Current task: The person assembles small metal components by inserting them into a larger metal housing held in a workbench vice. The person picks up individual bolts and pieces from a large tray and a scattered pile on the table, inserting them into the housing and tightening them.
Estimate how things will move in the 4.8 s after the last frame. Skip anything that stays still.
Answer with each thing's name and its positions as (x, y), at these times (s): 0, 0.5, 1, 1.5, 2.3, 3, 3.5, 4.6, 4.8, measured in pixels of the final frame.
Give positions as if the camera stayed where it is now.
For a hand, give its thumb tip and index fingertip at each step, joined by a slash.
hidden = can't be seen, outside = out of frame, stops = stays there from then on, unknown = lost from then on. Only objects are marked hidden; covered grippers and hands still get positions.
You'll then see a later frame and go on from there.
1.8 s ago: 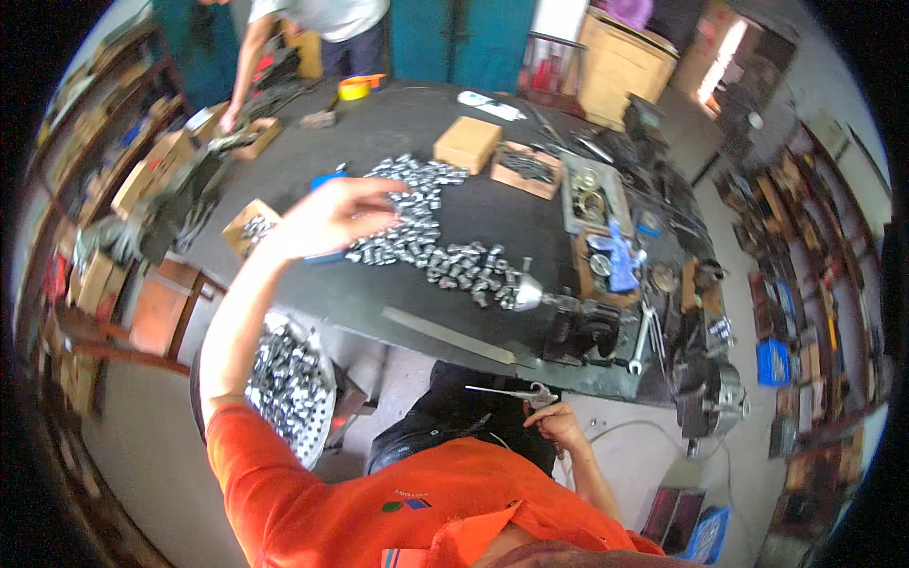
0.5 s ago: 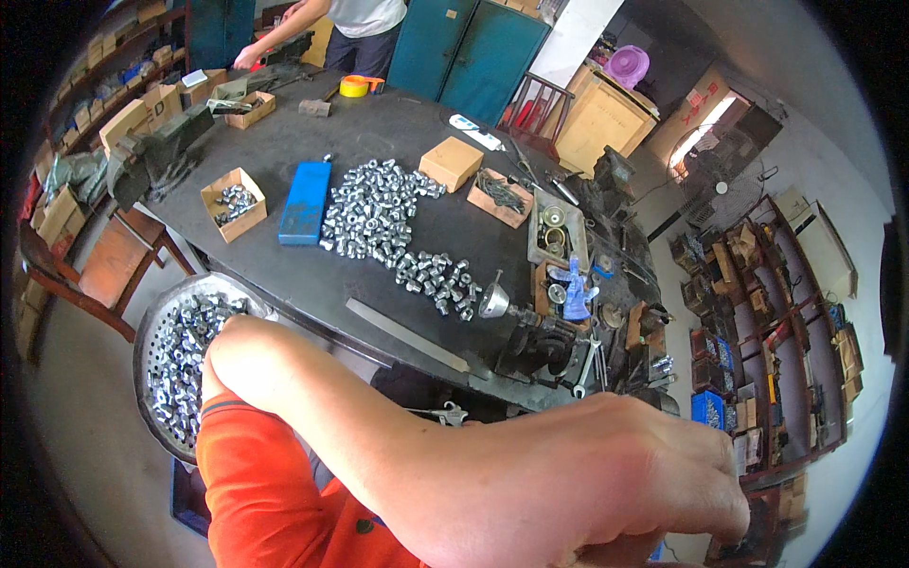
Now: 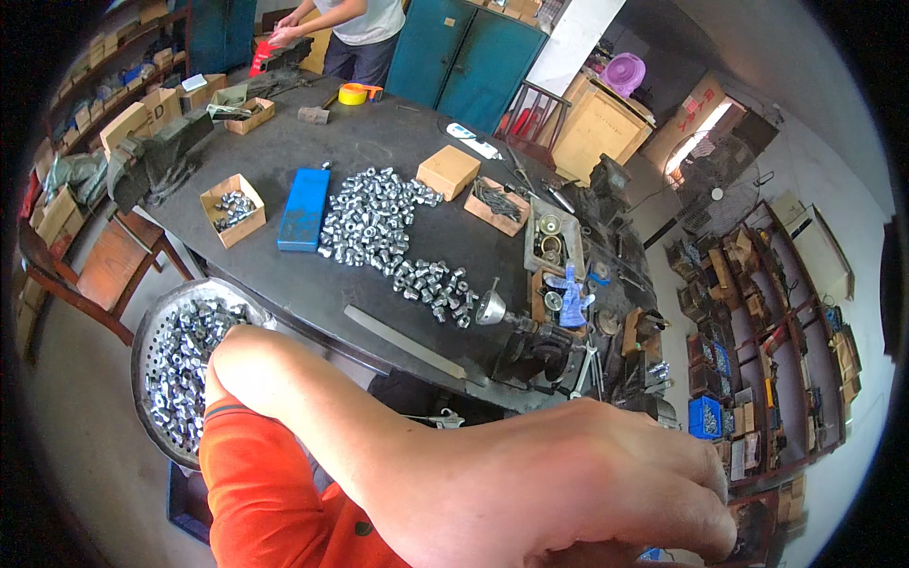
metal elbow fitting: hidden hidden hidden hidden hidden (403, 271) (404, 270) (450, 283) (457, 281)
left hand: outside/(730, 566) outside outside (585, 528)/(661, 487) (370, 294)/(380, 281) (396, 292)/(400, 276) (399, 290)/(399, 279) (449, 280)/(450, 286) (455, 280)/(455, 288)
right hand: (476, 436)/(469, 431) (475, 436)/(467, 431) (473, 437)/(466, 431) (470, 435)/(463, 429) (464, 458)/(461, 446) (472, 458)/(467, 443) (473, 456)/(466, 444) (588, 373)/(579, 362) (584, 374)/(576, 364)

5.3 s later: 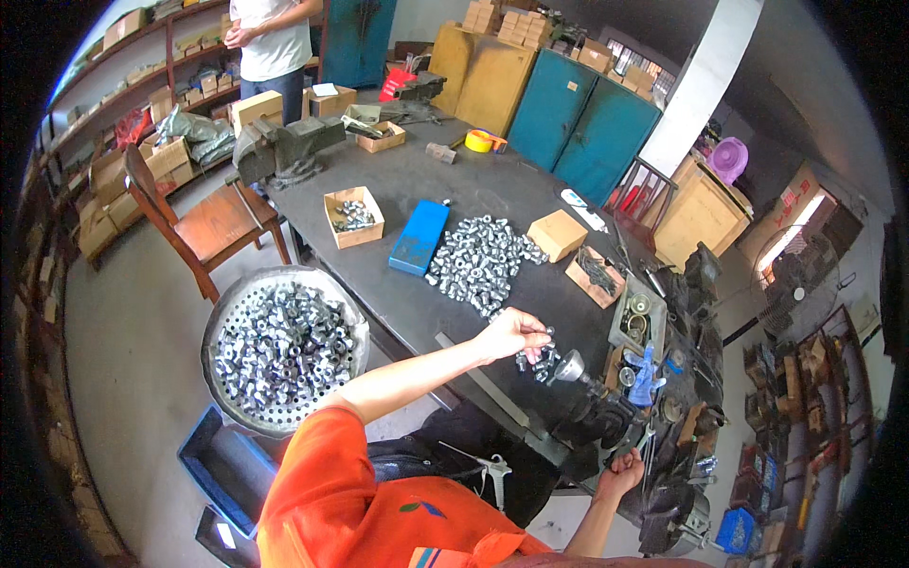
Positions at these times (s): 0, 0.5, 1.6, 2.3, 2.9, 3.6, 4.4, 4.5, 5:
metal elbow fitting: (548, 335) (547, 334) (559, 367) stops
hand crank of bench tool: (619, 456) (651, 449) (662, 432) (629, 442) (655, 438) (661, 423) (661, 422) (659, 431) (636, 431)
left hand: (546, 339)/(547, 342) (544, 337)/(546, 340) (562, 357)/(561, 362) (561, 361)/(565, 360) (569, 348)/(553, 370) stops
right hand: (639, 456)/(635, 448) (668, 451)/(663, 446) (681, 421)/(675, 415) (638, 435)/(631, 433) (675, 437)/(669, 432) (681, 419)/(676, 414) (681, 417)/(675, 413) (680, 425)/(675, 421) (648, 422)/(641, 420)

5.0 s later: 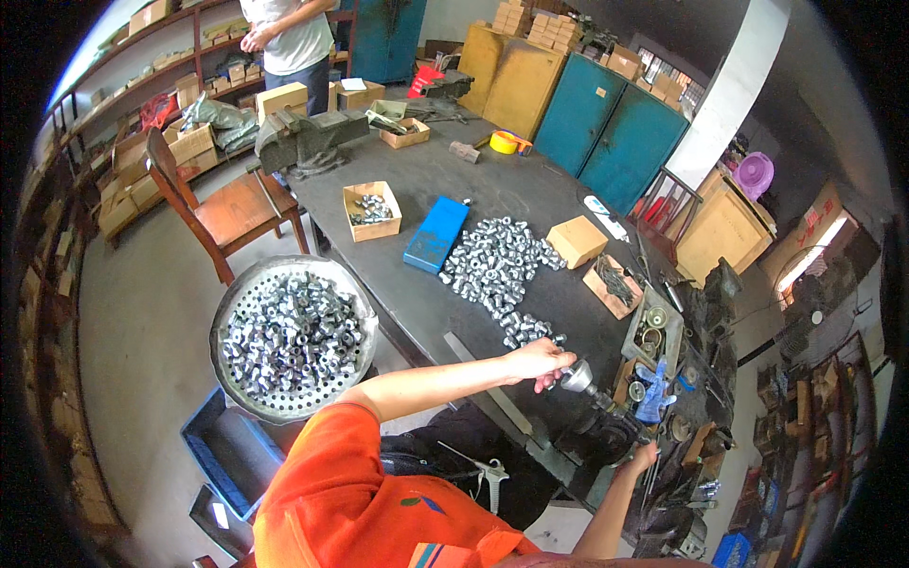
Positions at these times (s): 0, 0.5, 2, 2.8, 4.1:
metal elbow fitting: (564, 371) (546, 350) hidden hidden hidden
metal elbow fitting: hidden hidden (509, 340) (556, 365) (560, 370)
hand crank of bench tool: (641, 446) (648, 472) (621, 472) stops
left hand: (577, 356)/(558, 378) (550, 337)/(540, 359) (498, 354)/(508, 341) (556, 357)/(555, 361) (564, 362)/(564, 365)
right hand: (654, 438)/(646, 435) (661, 472)/(658, 466) (639, 469)/(634, 465) stops

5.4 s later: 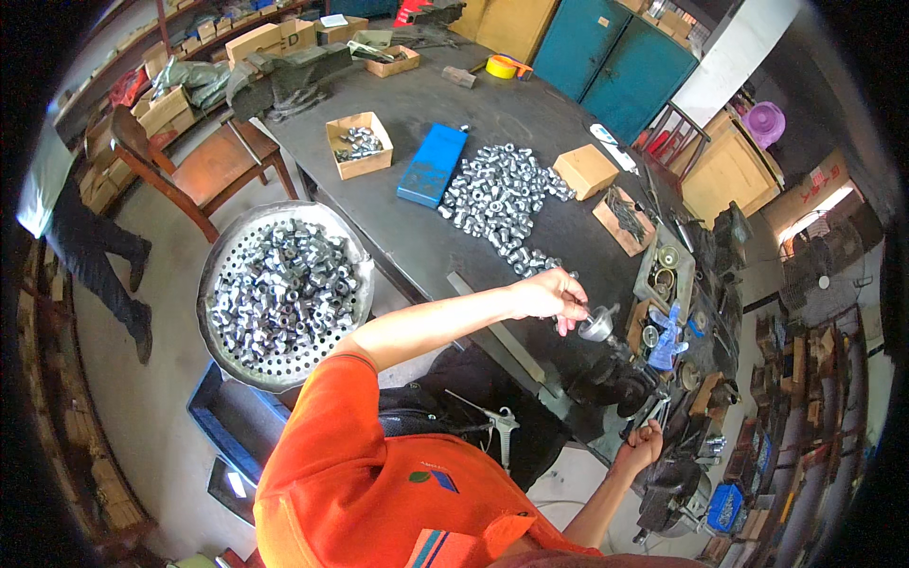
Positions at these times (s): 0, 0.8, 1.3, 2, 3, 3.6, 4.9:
metal elbow fitting: (582, 319) (584, 316) (583, 315) (586, 315) (445, 282) (281, 267) hidden
hand crank of bench tool: (636, 430) (655, 384) (635, 414) (656, 383) (633, 416) (635, 415) (633, 422)
left hand: (585, 315)/(585, 317) (589, 313)/(591, 313) (589, 319)/(591, 317) (596, 305)/(586, 319) (447, 273)/(446, 275) (287, 273)/(280, 264) (517, 279)/(512, 268)
right hand: (659, 428)/(654, 422) (668, 379)/(664, 373) (655, 408)/(648, 401) (669, 380)/(664, 375) (652, 409)/(648, 402) (654, 411)/(648, 404) (649, 421)/(644, 414)

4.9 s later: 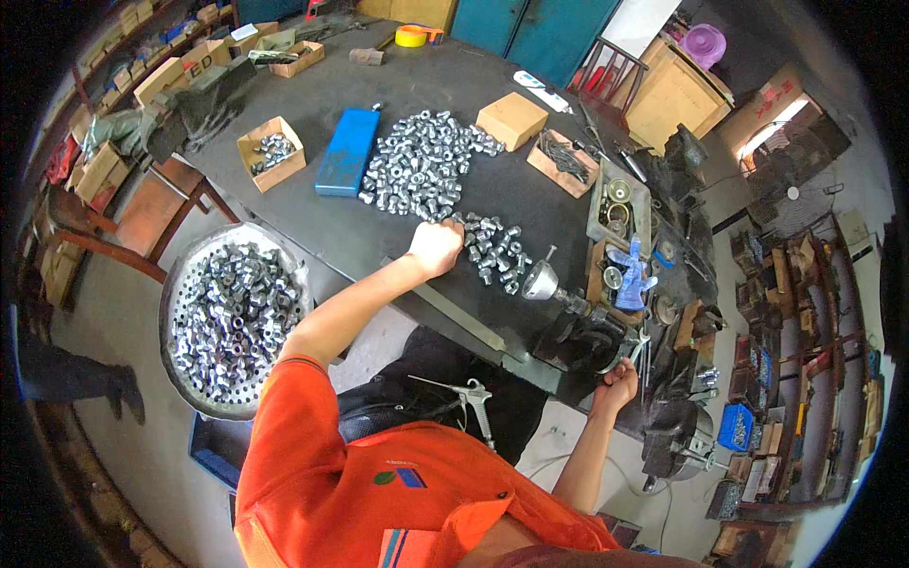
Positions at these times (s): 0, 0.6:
metal elbow fitting: (457, 224) (477, 253)
left hand: (458, 247)/(450, 237) (471, 261)/(474, 249)

